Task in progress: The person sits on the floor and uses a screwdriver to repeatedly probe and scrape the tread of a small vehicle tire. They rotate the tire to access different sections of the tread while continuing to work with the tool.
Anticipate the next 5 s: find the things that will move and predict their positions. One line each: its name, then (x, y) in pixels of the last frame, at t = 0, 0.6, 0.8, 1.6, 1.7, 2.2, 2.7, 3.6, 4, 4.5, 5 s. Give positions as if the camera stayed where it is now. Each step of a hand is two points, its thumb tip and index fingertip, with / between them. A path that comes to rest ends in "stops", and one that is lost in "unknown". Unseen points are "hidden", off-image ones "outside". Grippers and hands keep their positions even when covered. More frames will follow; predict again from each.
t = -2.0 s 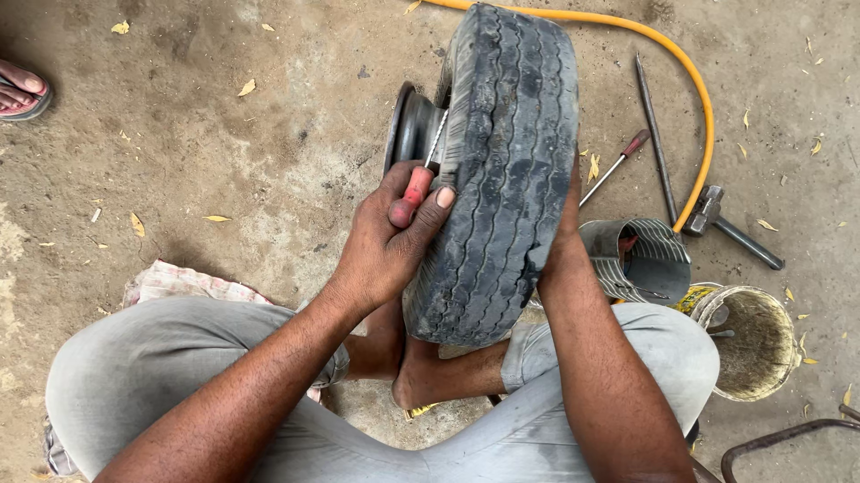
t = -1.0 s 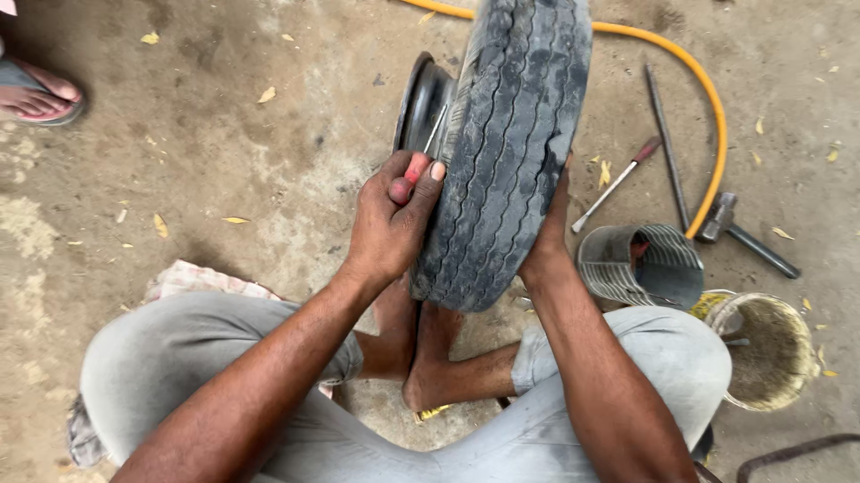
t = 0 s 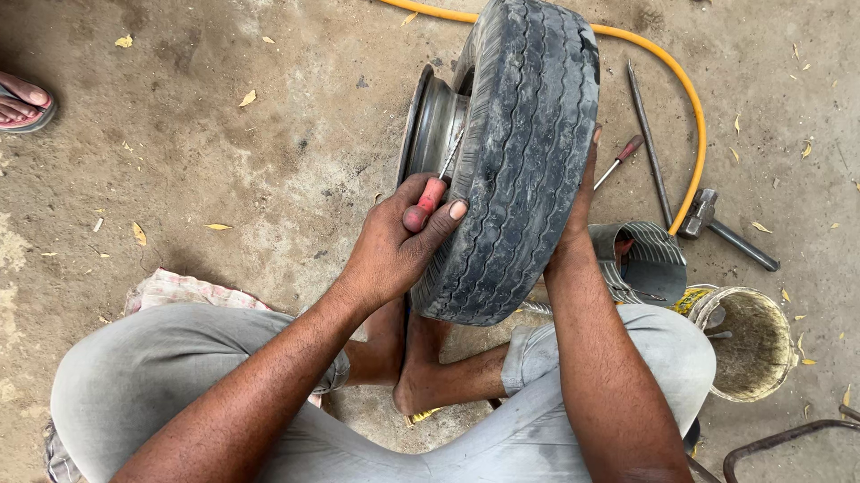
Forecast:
small worn tire on metal rim: (513, 161) (514, 162) (514, 164) (508, 180) (510, 192) (519, 155) (518, 154) (519, 161) (523, 147) stops
red T-handled screwdriver probe: (433, 190) (432, 188) (434, 187) (423, 177) (429, 174) (431, 183) (429, 182) (422, 171) (438, 179) stops
left hand: (459, 210)/(445, 200) (459, 208)/(445, 202) (458, 209)/(443, 205) (445, 183)/(438, 180) (452, 189)/(447, 185) (457, 203)/(448, 186) (450, 198)/(443, 196) (444, 181)/(446, 186) (460, 200)/(449, 172) stops
right hand: (600, 135)/(548, 108) (598, 133)/(544, 109) (597, 133)/(542, 113) (596, 154)/(536, 123) (594, 150)/(543, 122) (598, 139)/(548, 121) (595, 136)/(547, 120) (598, 131)/(545, 104) (604, 150)/(557, 127) (601, 145)/(556, 127) (598, 145)/(556, 129)

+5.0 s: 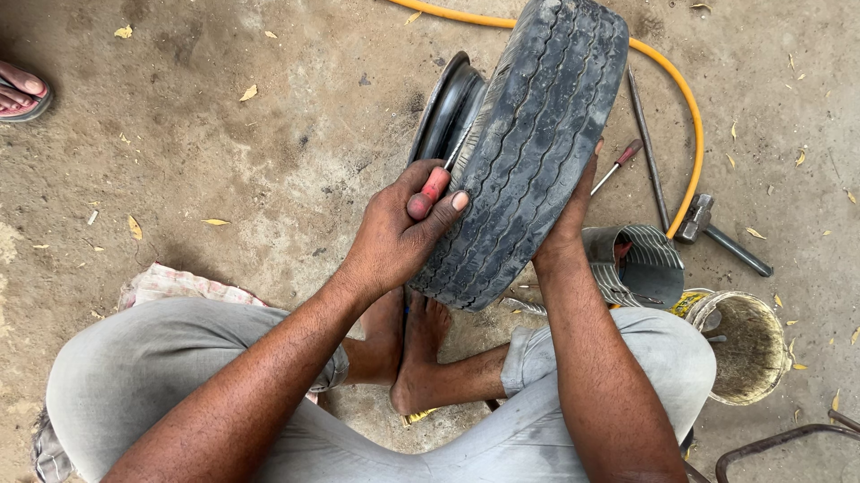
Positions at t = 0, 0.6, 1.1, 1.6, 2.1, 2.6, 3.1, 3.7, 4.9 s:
small worn tire on metal rim: (521, 150) (521, 152) (511, 215) (469, 251) (499, 257) (503, 251) (497, 255) (497, 253) (497, 238)
red T-handled screwdriver probe: (438, 180) (439, 177) (435, 221) (345, 463) (430, 430) (423, 428) (432, 421) (422, 418) (474, 349)
left hand: (464, 201)/(451, 171) (464, 202)/(449, 177) (469, 240)/(437, 238) (359, 473)/(348, 421) (450, 445)/(436, 398) (447, 445)/(430, 394) (449, 435)/(437, 388) (444, 434)/(429, 387) (504, 438)/(473, 362)
right hand: (597, 150)/(555, 135) (601, 147)/(554, 130) (588, 188)/(527, 163) (545, 240)/(482, 213) (580, 251)/(526, 211) (591, 247)/(536, 207) (576, 252)/(522, 213) (575, 251)/(523, 211) (587, 245)/(507, 207)

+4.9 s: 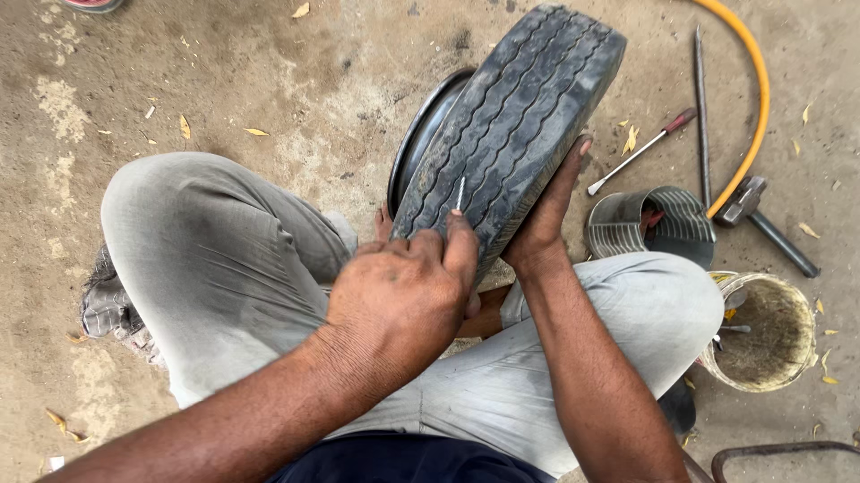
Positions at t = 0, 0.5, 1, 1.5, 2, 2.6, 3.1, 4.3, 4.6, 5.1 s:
small worn tire on metal rim: (508, 141) (501, 136) (496, 143) (508, 153) (507, 146) (491, 148) (492, 150) (499, 151) (501, 154) (515, 159)
red T-handled screwdriver probe: (458, 208) (456, 204) (456, 211) (398, 236) (392, 252) (358, 193) (377, 124) (386, 132) (383, 136) (381, 160)
left hand: (473, 298)/(454, 219) (483, 296)/(451, 217) (462, 276)/(454, 223) (400, 264)/(410, 220) (406, 280)/(425, 260) (363, 222)/(377, 198) (390, 150)/(380, 153) (434, 153)/(394, 96) (405, 156)/(375, 130) (437, 152)/(450, 107)
right hand: (594, 147)/(525, 118) (592, 142)/(516, 109) (584, 139)/(516, 110) (587, 150)/(531, 124) (580, 151)/(526, 129) (566, 150)/(508, 126) (567, 152)/(519, 129) (575, 150)/(518, 129) (579, 155)/(531, 122) (577, 154)/(533, 120)

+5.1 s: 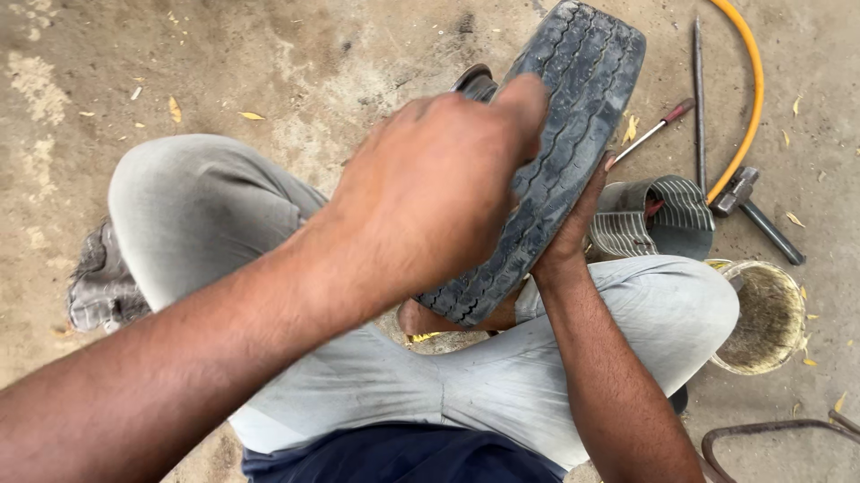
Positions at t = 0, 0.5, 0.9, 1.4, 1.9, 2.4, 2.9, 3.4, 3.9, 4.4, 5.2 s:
small worn tire on metal rim: (544, 168) (523, 156) (539, 161) (534, 164) (535, 162) (532, 161) (524, 163) (517, 164) (515, 166) (522, 166) (528, 153)
red T-handled screwdriver probe: (422, 178) (423, 207) (460, 229) (482, 245) (466, 271) (477, 254) (463, 227) (461, 232) (467, 209) (482, 244) (503, 205)
left hand: (487, 173)/(508, 129) (434, 238)/(433, 203) (464, 239)/(459, 236) (478, 260)/(470, 247) (471, 282)/(455, 261) (474, 256)/(461, 244) (475, 251)/(462, 232) (453, 246)/(452, 239) (462, 208)/(448, 218) (481, 253)/(465, 239) (517, 276)/(490, 245)
right hand: (614, 165)/(560, 127) (602, 160)/(517, 135) (600, 168)/(502, 138) (590, 169)/(499, 141) (592, 175)/(497, 146) (599, 171)/(515, 133) (595, 165)/(511, 136) (587, 169)/(501, 140) (575, 153)/(494, 129) (593, 159)/(526, 125) (602, 161)/(531, 119)

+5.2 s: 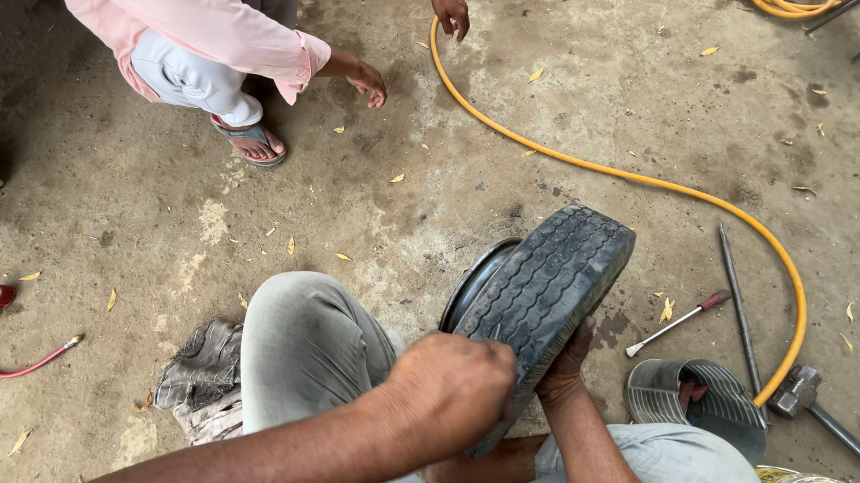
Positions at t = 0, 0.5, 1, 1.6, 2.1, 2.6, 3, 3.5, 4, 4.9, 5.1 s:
small worn tire on metal rim: (540, 311) (549, 309) (575, 299) (580, 293) (592, 281) (584, 298) (587, 284) (588, 283) (595, 281) (575, 286) (574, 284)
red T-handled screwdriver probe: (497, 343) (510, 331) (519, 262) (508, 281) (523, 264) (528, 252) (530, 261) (529, 261) (529, 263) (516, 257) (513, 254)
left hand: (503, 404)/(485, 374) (505, 344)/(514, 299) (536, 271)/(526, 222) (530, 282)/(530, 256) (542, 260)/(540, 246) (546, 257)/(548, 242) (550, 270)/(550, 246) (549, 270)/(548, 247) (550, 258)/(549, 251) (535, 253)/(537, 249) (532, 250)/(534, 247)
right hand: (597, 325)/(547, 285) (614, 288)/(560, 271) (659, 290)/(611, 268) (659, 285)/(615, 273) (653, 300)/(610, 281) (664, 287)/(614, 267) (664, 302)/(626, 283) (663, 301)/(626, 287) (639, 293)/(609, 281) (650, 297)/(612, 280) (646, 296)/(608, 282)

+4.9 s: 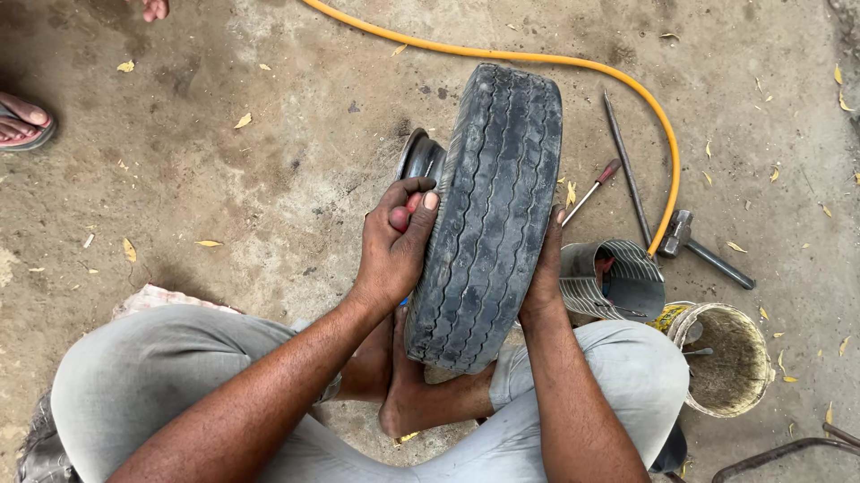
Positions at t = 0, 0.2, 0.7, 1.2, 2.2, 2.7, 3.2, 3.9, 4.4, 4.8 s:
small worn tire on metal rim: (484, 217) (482, 215) (479, 212) (481, 259) (495, 216) (499, 192) (496, 218) (495, 206) (497, 209) (493, 254)
red T-handled screwdriver probe: (411, 205) (406, 202) (402, 198) (412, 192) (426, 207) (414, 191) (429, 206) (418, 200) (419, 209) (423, 206)
left hand: (433, 198)/(433, 186) (428, 194)/(429, 184) (423, 189)/(423, 182) (433, 192)/(432, 182) (452, 206)/(450, 185) (436, 190)/(426, 174) (454, 196)/(446, 174) (439, 195)/(438, 180) (438, 202)/(435, 185) (447, 199)/(443, 181)
right hand: (563, 212)/(516, 191) (559, 211)/(512, 193) (555, 215)/(510, 197) (563, 212)/(509, 191) (579, 201)/(533, 173) (561, 217)/(505, 195) (577, 207)/(528, 182) (570, 209)/(528, 186) (564, 231)/(507, 206) (573, 208)/(520, 190)

